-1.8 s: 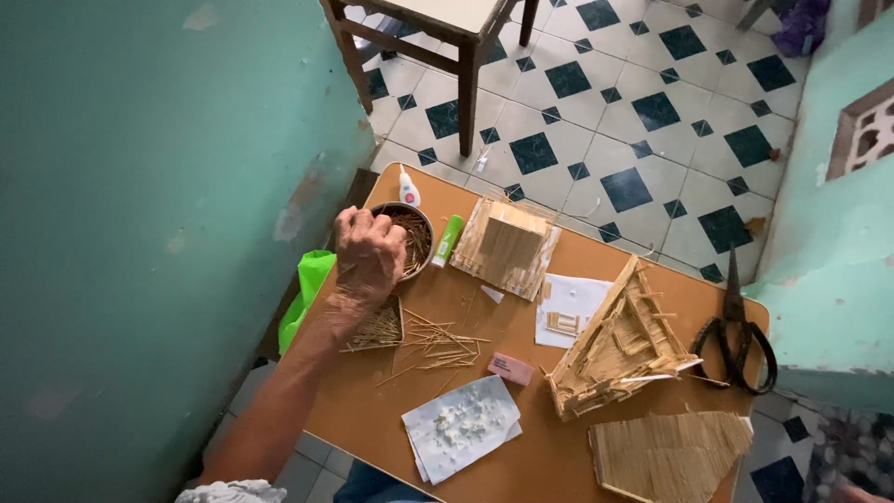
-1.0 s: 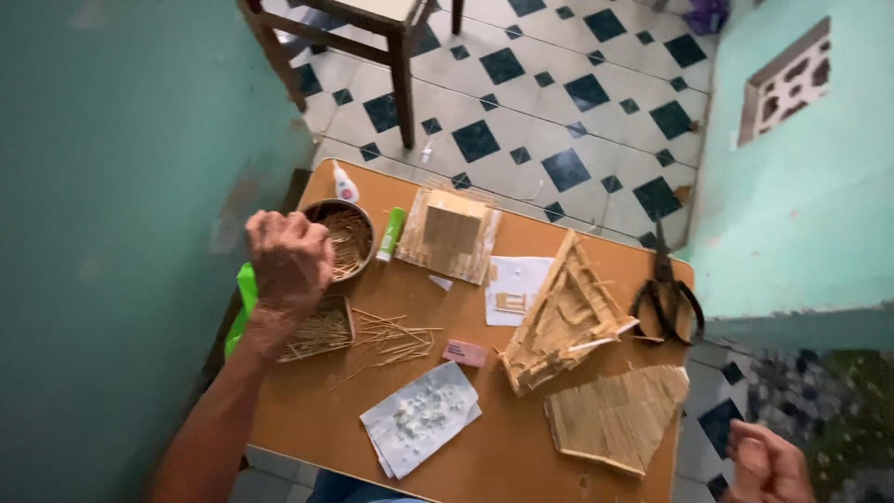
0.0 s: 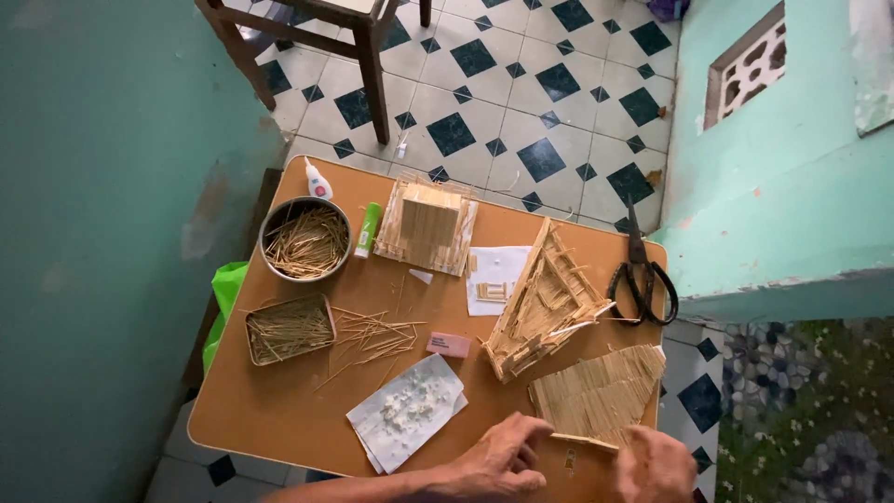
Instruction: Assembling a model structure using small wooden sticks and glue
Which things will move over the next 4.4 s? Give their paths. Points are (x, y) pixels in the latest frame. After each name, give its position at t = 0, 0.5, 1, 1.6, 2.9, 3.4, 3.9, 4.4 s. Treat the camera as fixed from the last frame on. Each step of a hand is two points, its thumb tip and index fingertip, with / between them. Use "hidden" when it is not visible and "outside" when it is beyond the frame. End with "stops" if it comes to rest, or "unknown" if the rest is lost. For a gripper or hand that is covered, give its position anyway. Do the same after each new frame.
flat wooden stick roof panel: (598, 397) (598, 396) (598, 396) (608, 440) (598, 347) (553, 294) stops
left hand: (543, 480)/(552, 434) (534, 471)/(537, 446) (530, 472)/(535, 456) (564, 470)/(576, 472) (521, 374)/(532, 362) (495, 324)/(494, 322) stops
right hand: (624, 451)/(632, 428) (591, 447)/(595, 437) (575, 439)/(581, 434) (618, 481)/(621, 468) (655, 354)/(653, 331) (599, 282)/(607, 264) (597, 286)/(601, 270) (597, 289)/(601, 274)

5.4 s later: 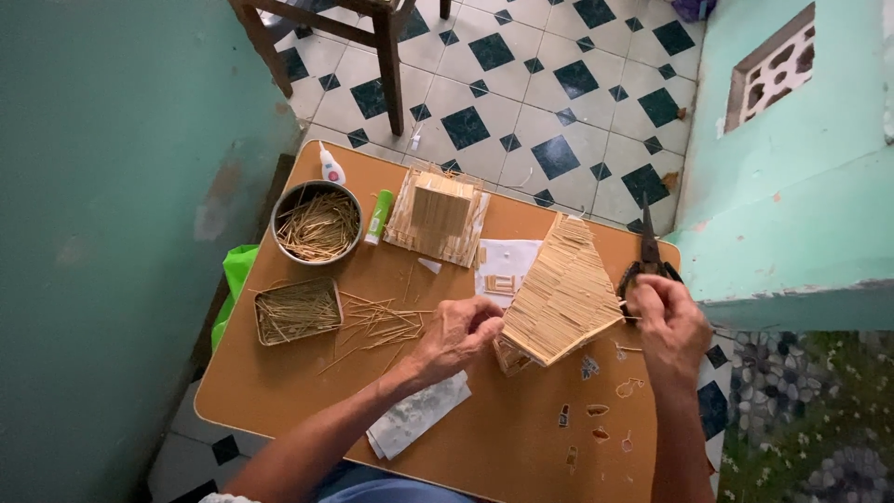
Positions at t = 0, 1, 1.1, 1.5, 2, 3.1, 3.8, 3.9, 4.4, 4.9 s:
flat wooden stick roof panel: (563, 295) (560, 296) (561, 296) (561, 294) (561, 294) (569, 295) (567, 274) stops
triangular wooden stick frame: (511, 358) (513, 355) (514, 355) (510, 353) (508, 352) (518, 346) (543, 312) stops
left hand: (498, 321)/(503, 320) (504, 353)/(494, 352) (501, 356)/(493, 349) (502, 351)/(486, 340) (497, 358)/(490, 329) (494, 354)/(500, 323) (477, 294)/(490, 264) (474, 294)/(490, 263) (471, 288)/(492, 265) (479, 296)/(494, 247)
right hand: (645, 288)/(640, 281) (606, 324)/(619, 303) (606, 322)/(617, 301) (605, 319)/(609, 299) (604, 322)/(607, 301) (605, 334)/(616, 314) (590, 328)/(604, 317) (586, 327)/(603, 319) (587, 334)/(605, 322) (588, 335)/(603, 323)

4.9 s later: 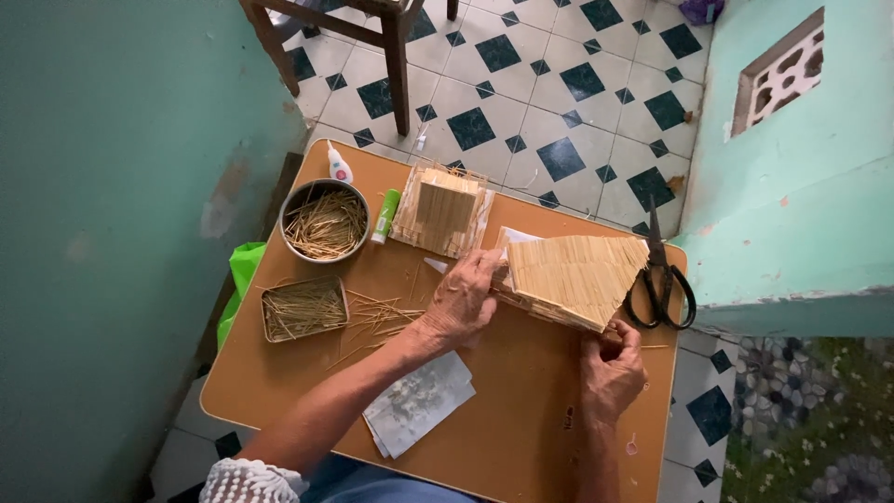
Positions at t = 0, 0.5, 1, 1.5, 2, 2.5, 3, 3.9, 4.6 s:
small pink box: (465, 328) (465, 328) (465, 328) (465, 328) (456, 331) (487, 338) (563, 385) stops
loose pile of thin wooden sticks: (383, 319) (383, 319) (383, 319) (383, 319) (383, 319) (373, 313) (355, 306) (389, 312) (391, 317)
left hand: (485, 296)/(502, 246) (484, 299)/(491, 258) (491, 302)/(495, 260) (454, 309)/(462, 276) (456, 392)/(447, 345) (428, 339)/(421, 303) (406, 331)/(436, 306) (392, 314)/(399, 301) (385, 323)/(404, 312)
right hand: (595, 336)/(610, 323) (594, 334)/(612, 318) (598, 327)/(615, 311) (609, 340)/(648, 310) (465, 354)/(475, 328) (505, 361)/(509, 335) (561, 412)/(581, 387) (441, 309)/(450, 309) (535, 342)/(528, 340)

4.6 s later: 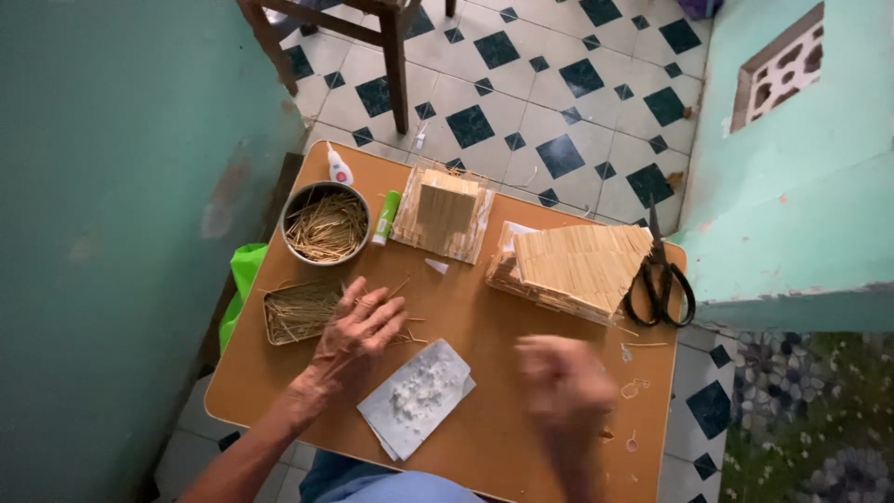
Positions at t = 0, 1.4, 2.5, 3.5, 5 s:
loose pile of thin wooden sticks: (395, 321) (364, 320) stops
left hand: (388, 325)/(406, 313) (363, 303)/(362, 305) (379, 288)/(379, 293) (322, 225)/(332, 218) (319, 233)/(320, 223)
right hand: (537, 344)/(530, 341) (639, 368)/(655, 376) (328, 226)/(327, 226) (392, 310)/(401, 305) (417, 320)/(426, 322)

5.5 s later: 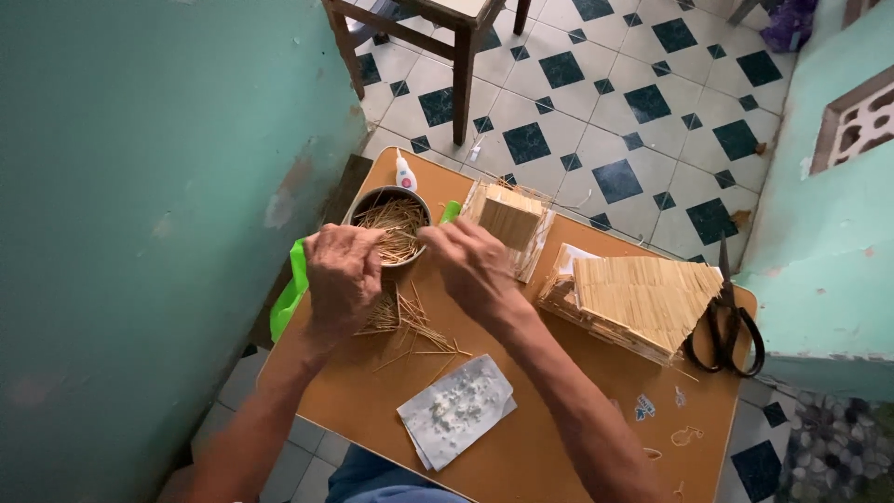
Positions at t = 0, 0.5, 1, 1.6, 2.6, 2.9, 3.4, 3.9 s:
black scissors: (728, 310) (728, 310) (730, 306) (726, 325) (733, 336) stops
left hand: (375, 246)/(385, 240) (349, 250)/(358, 236) (513, 350)/(531, 308) (554, 286)/(551, 277) (550, 306)/(562, 269) (549, 305)/(558, 279) stops
right hand: (443, 251)/(431, 247) (422, 242)/(414, 243) (739, 333)/(758, 328) (717, 359)/(733, 354) (723, 391)/(731, 378) (708, 376)/(710, 376) (697, 358)/(698, 355) (692, 360)/(695, 353)

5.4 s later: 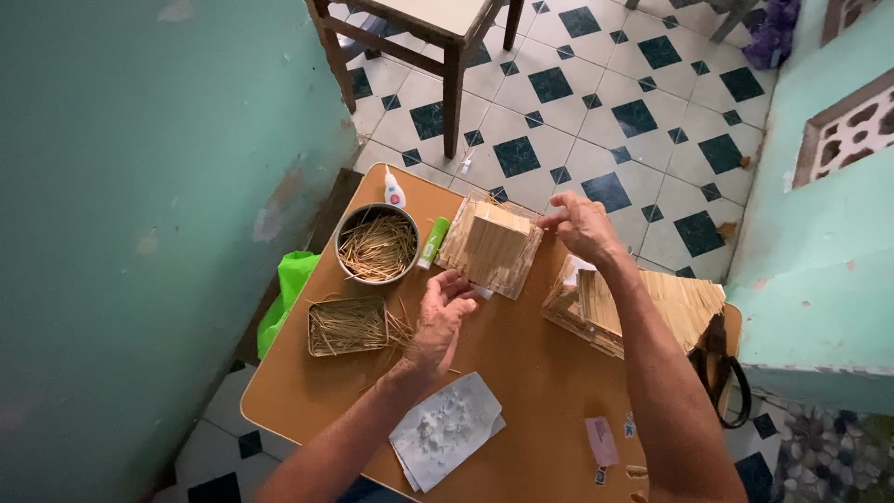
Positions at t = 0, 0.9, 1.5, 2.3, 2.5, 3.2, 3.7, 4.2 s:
small white glue bottle: (394, 190) (394, 190) (394, 190) (394, 190) (394, 190) (408, 160) (450, 212) (427, 241)
translucent conical glue cap: (482, 291) (482, 291) (472, 306) (386, 241) (370, 172) (385, 149) (428, 209) (405, 226)
left hand: (476, 305)/(457, 270) (466, 315)/(451, 281) (466, 310)/(469, 315) (391, 249)/(386, 247) (369, 181)/(366, 176) (378, 147)/(383, 141) (424, 207)/(430, 205) (404, 215)/(410, 220)
right hand: (568, 226)/(549, 206) (571, 242)/(550, 224) (563, 251)/(545, 238) (482, 194)/(482, 186) (400, 192)/(408, 186) (414, 173)/(420, 172) (473, 222)/(471, 217) (434, 234)/(431, 253)

